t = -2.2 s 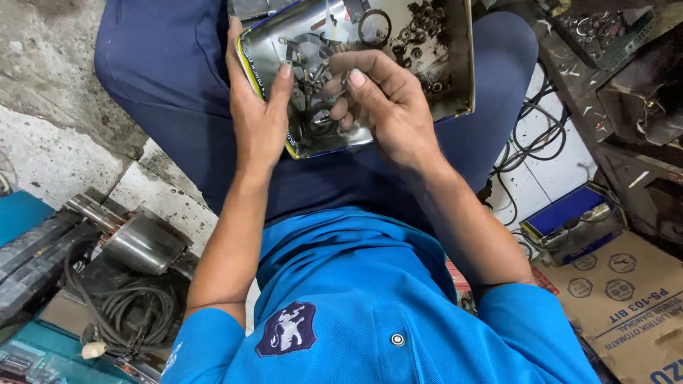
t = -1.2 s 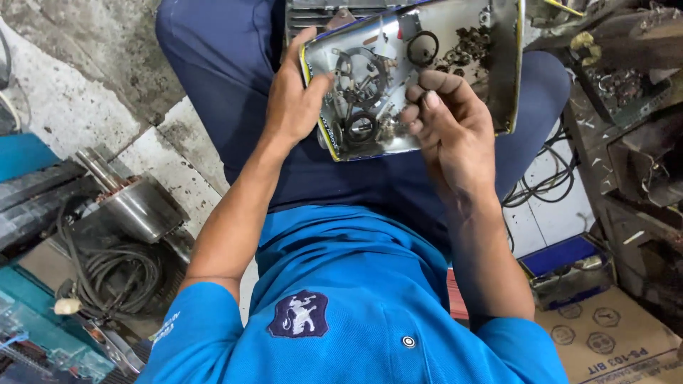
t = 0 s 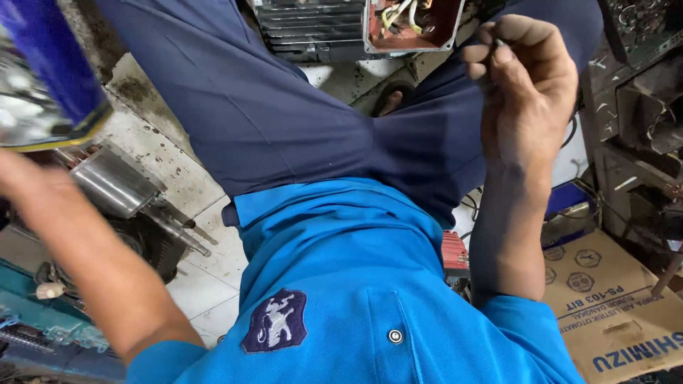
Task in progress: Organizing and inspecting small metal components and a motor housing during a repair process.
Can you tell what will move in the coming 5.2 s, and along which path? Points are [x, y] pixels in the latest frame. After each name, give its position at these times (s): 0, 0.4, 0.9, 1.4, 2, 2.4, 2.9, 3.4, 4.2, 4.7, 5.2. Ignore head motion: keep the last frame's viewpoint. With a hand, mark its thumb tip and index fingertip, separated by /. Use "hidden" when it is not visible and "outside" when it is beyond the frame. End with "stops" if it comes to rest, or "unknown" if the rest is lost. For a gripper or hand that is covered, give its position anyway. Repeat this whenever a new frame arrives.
small brass screw: [497, 43] [479, 40] [459, 37] [461, 32] [440, 57] [424, 48] [394, 64] [384, 70] [385, 78] [386, 82] [369, 58]
brown terminal block with six studs: hidden hidden hidden hidden hidden [346, 12] [361, 53] [369, 62] [372, 77] [372, 82] [357, 57]
right hand: [499, 49]/[508, 27] [490, 35]/[473, 32] [463, 43]/[465, 31] [462, 38]/[463, 26] [436, 63]/[437, 45] [417, 57]/[422, 42] [389, 69]/[397, 55] [385, 77]/[392, 60] [390, 83]/[390, 63] [407, 82]/[410, 66] [466, 57]/[465, 46]

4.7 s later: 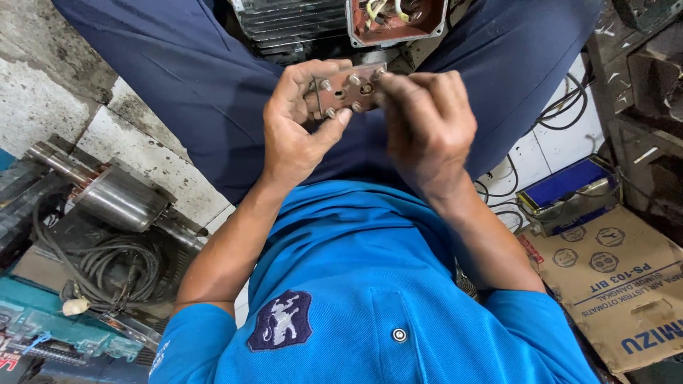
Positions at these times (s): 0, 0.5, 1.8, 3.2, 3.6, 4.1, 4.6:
small brass screw: [366, 89] [348, 64] [380, 47] [271, 13] [356, 35] [357, 40] [362, 45]
brown terminal block with six studs: [351, 91] [334, 65] [366, 48] [256, 23] [344, 44] [344, 49] [349, 53]
square metal terminal box with red interior: [397, 17] [397, 17] [418, 3] [434, 40] [349, 76] [326, 80] [310, 89]
left hand: [348, 119]/[333, 70] [325, 84]/[311, 33] [380, 82]/[357, 30] [279, 65]/outside [246, 49]/[304, 10] [244, 50]/[312, 11] [249, 52]/[310, 14]
right hand: [387, 87]/[387, 72] [446, 56]/[444, 43] [446, 16]/outside [475, 8]/[471, 9] [412, 34]/[416, 28] [402, 34]/[416, 49] [401, 35]/[417, 50]

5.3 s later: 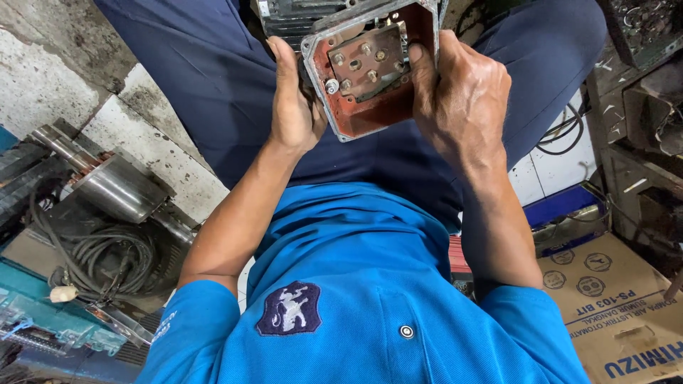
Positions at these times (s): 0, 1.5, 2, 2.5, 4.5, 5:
small brass screw: [380, 54] [373, 42] [368, 40] [362, 32] [389, 42] [407, 20]
brown terminal block with six studs: [367, 61] [363, 43] [361, 40] [351, 34] [379, 43] [395, 22]
square metal terminal box with red interior: [374, 67] hidden [476, 32] stops
left hand: [274, 51]/[330, 19] [349, 45]/[351, 19] [345, 42]/[346, 21] [352, 39]/[344, 11] [369, 75]/[374, 19] [389, 56]/outside

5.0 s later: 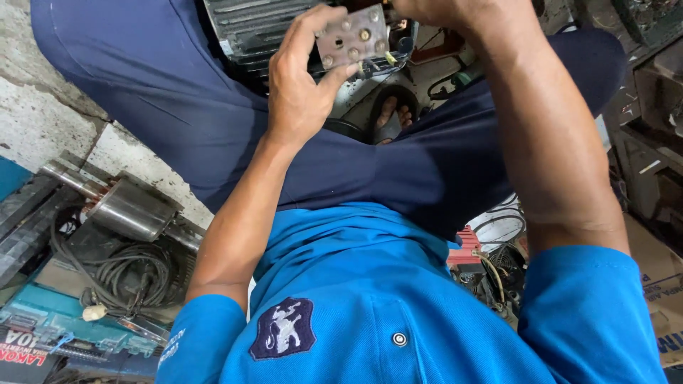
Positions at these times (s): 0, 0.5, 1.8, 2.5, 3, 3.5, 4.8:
small brass screw: [365, 34] [384, 27] [389, 27] hidden hidden hidden hidden
brown terminal block with six studs: [352, 38] [369, 32] stops
left hand: [354, 72]/[341, 15] [375, 55]/[363, 1] [372, 51]/[377, 7] [365, 49]/[372, 7] [370, 50]/[371, 10] stops

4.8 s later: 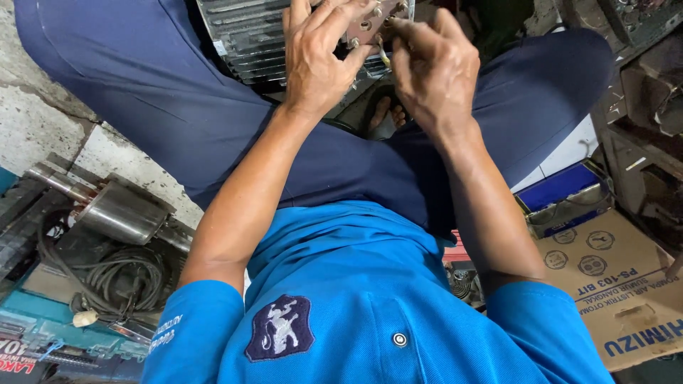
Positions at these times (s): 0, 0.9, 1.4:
left hand: [373, 45]/[374, 0] [370, 48]/[377, 17] [373, 51]/[373, 17]
right hand: [403, 39]/[398, 19] [397, 61]/[396, 27] [414, 38]/[407, 23]

